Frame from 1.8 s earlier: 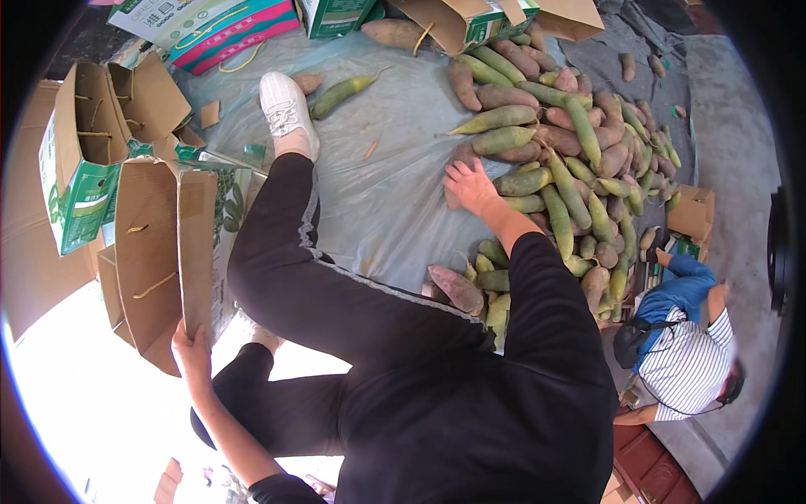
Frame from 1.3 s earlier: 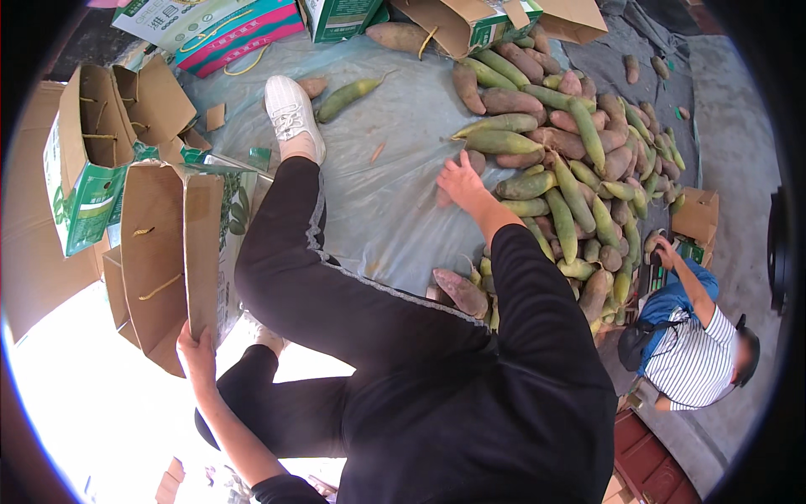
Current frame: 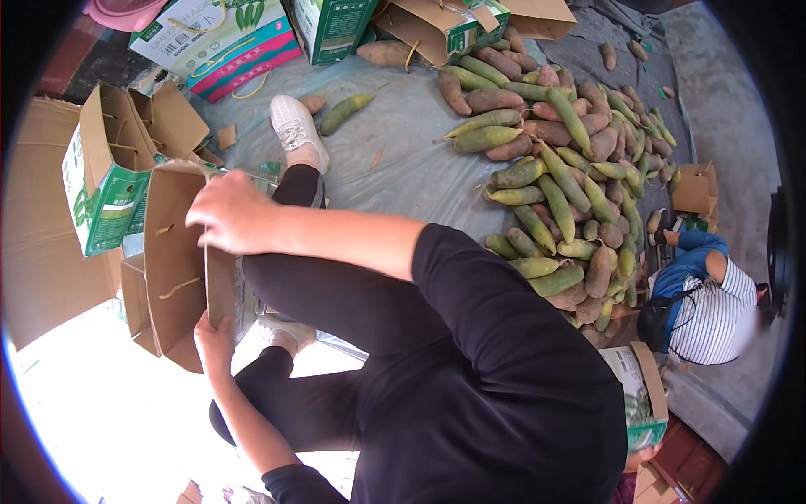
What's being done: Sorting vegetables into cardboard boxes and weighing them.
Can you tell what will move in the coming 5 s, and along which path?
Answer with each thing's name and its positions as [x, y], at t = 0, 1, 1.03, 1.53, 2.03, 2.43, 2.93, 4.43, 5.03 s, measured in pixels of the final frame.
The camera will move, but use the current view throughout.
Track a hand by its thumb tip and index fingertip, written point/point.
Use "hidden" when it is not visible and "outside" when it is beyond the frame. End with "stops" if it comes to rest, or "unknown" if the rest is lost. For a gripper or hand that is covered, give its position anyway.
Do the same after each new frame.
open cardboard box with yellow rope handles: [195, 267] [195, 264] [196, 264] [197, 262] [197, 262] [195, 287] [199, 265] stops
green radish with long root: [486, 139] [482, 142] [483, 142] [456, 139] [375, 98] [159, 223] [215, 269] stops
plump green radish: [516, 174] [516, 174] [516, 174] [516, 174] [516, 174] [516, 174] [516, 174] [479, 166] [117, 293]
left hand: [224, 320]/[221, 307] [221, 327]/[217, 314] [221, 328]/[217, 314] [222, 325]/[220, 317] [224, 320]/[222, 306] [229, 326]/[226, 313] [230, 327]/[226, 315] [241, 321]/[240, 301] [247, 319]/[247, 305]
right hand: [211, 242]/[202, 222] [503, 135]/[525, 129] [503, 134]/[523, 129] [458, 117]/[456, 118] [397, 81]/[385, 77] [137, 205]/[135, 216] [269, 178]/[264, 173] [513, 126]/[506, 133] [141, 158]/[151, 179]

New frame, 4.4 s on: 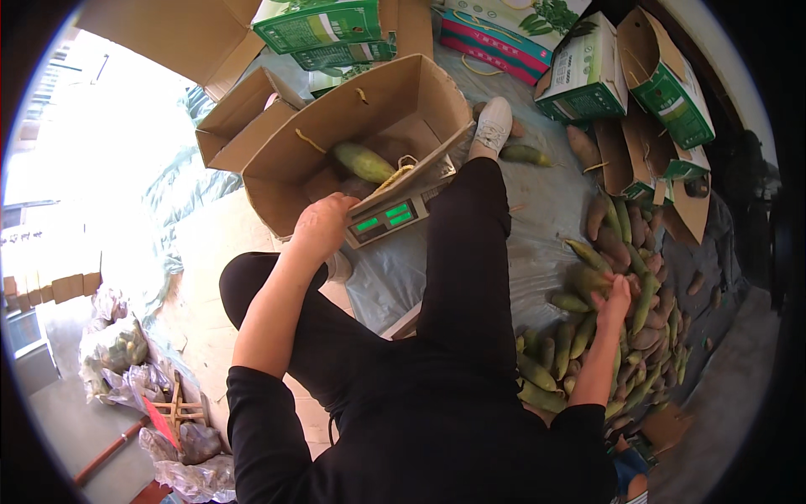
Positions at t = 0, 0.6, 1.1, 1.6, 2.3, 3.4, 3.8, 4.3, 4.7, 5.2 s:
open cardboard box with yellow rope handles: [356, 145] [355, 151] [359, 156] [363, 162] [360, 157] [359, 147] [360, 148] [356, 146] stops
green radish with long root: [364, 161] [364, 161] [364, 161] [361, 170] [343, 156] stops
plump green radish: [588, 282] [405, 97] [391, 159] hidden hidden hidden hidden hidden hidden hidden
long dark green radish: hidden hidden hidden hidden hidden [517, 360] [535, 370] [590, 286] [616, 139] [391, 145]
left hand: [343, 219]/[357, 204] [347, 222]/[358, 212] [356, 230]/[364, 216] [361, 230]/[365, 219] [352, 219]/[359, 213] [331, 200]/[331, 175] [342, 215]/[342, 195] stops
right hand: [621, 276]/[612, 276] [491, 50]/[472, 67] [360, 160]/[367, 141] [366, 186]/[371, 162] [341, 159]/[326, 139] [530, 358]/[530, 351] [522, 373]/[528, 358] [578, 294]/[602, 282] [630, 147]/[638, 123] [463, 99]/[464, 91]

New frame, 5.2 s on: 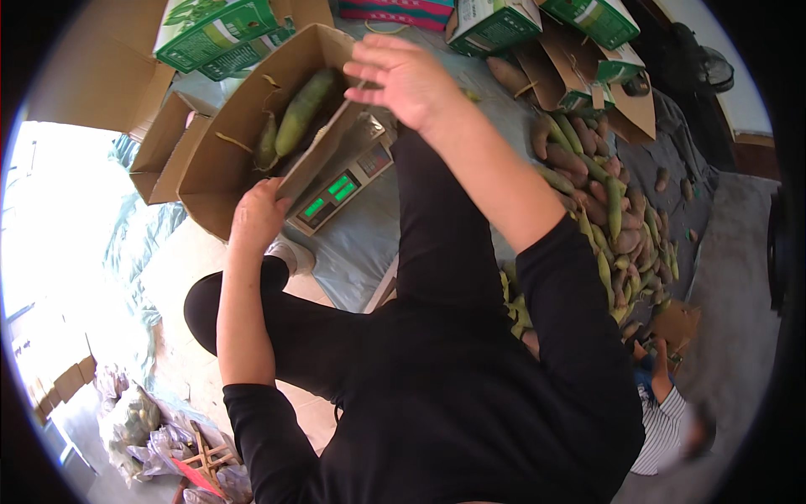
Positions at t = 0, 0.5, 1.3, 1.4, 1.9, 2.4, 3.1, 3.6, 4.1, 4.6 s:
large green radish: [534, 313] [534, 313] [519, 329] [519, 320] [532, 177] [377, 21] [309, 103] stops
left hand: [284, 200]/[281, 180] [275, 198]/[272, 184] [281, 197]/[278, 179] [279, 200]/[276, 180] [287, 205]/[279, 186] [286, 214]/[274, 200] [280, 215]/[270, 191] [260, 200]/[256, 178] [273, 190]/[264, 174] [274, 203]/[266, 189]
right hand: [358, 46]/[362, 41] [515, 211]/[517, 205] [514, 312]/[511, 303] [517, 303]/[517, 289] [528, 181]/[540, 153] [354, 49]/outside [405, 77]/[396, 55] [522, 215]/[523, 206] [485, 279]/[493, 273] [489, 278]/[488, 281]

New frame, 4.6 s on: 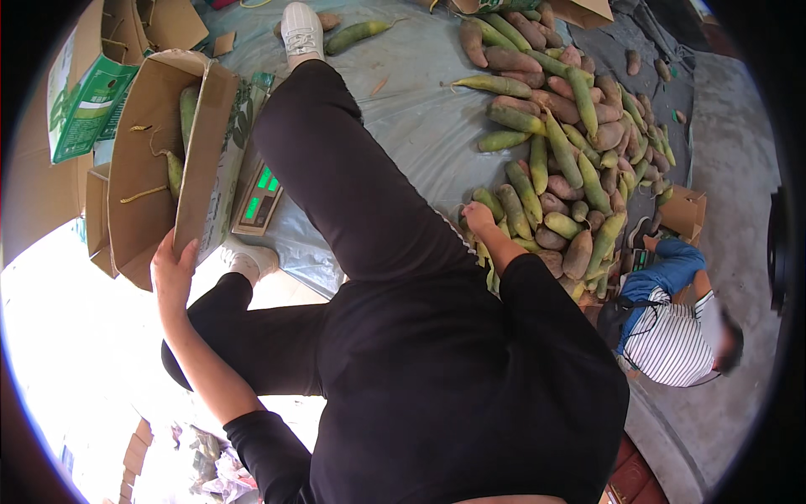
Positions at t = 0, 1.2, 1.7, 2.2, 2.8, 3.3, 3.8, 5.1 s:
open cardboard box with yellow rope handles: [174, 166] [163, 182] [172, 167] [171, 172] [173, 168] [167, 170] [166, 166] [174, 168]
long light green radish: [471, 224] [100, 141] hidden hidden hidden hidden hidden hidden
pinkish purple sweet potato: hidden hidden [456, 214] [456, 214] [442, 213] [455, 212] [407, 60] [168, 183]
right hand: [463, 210]/[463, 213] outside/[124, 13] [420, 90]/[418, 86] [462, 205]/[467, 199] [438, 223]/[445, 200] [450, 213]/[457, 194] [426, 65]/[449, 33] [471, 176]/[475, 173]

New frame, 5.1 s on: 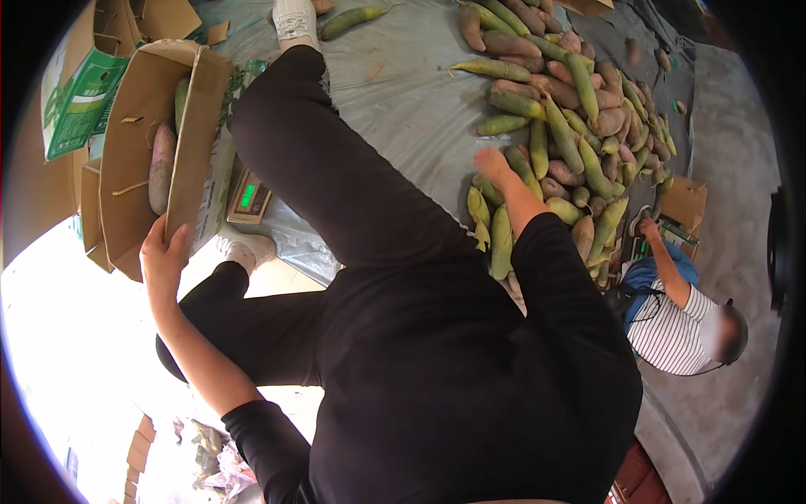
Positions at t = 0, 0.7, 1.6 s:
right hand: [469, 161]/[473, 158] [458, 231]/[461, 226] [469, 178]/[463, 186]

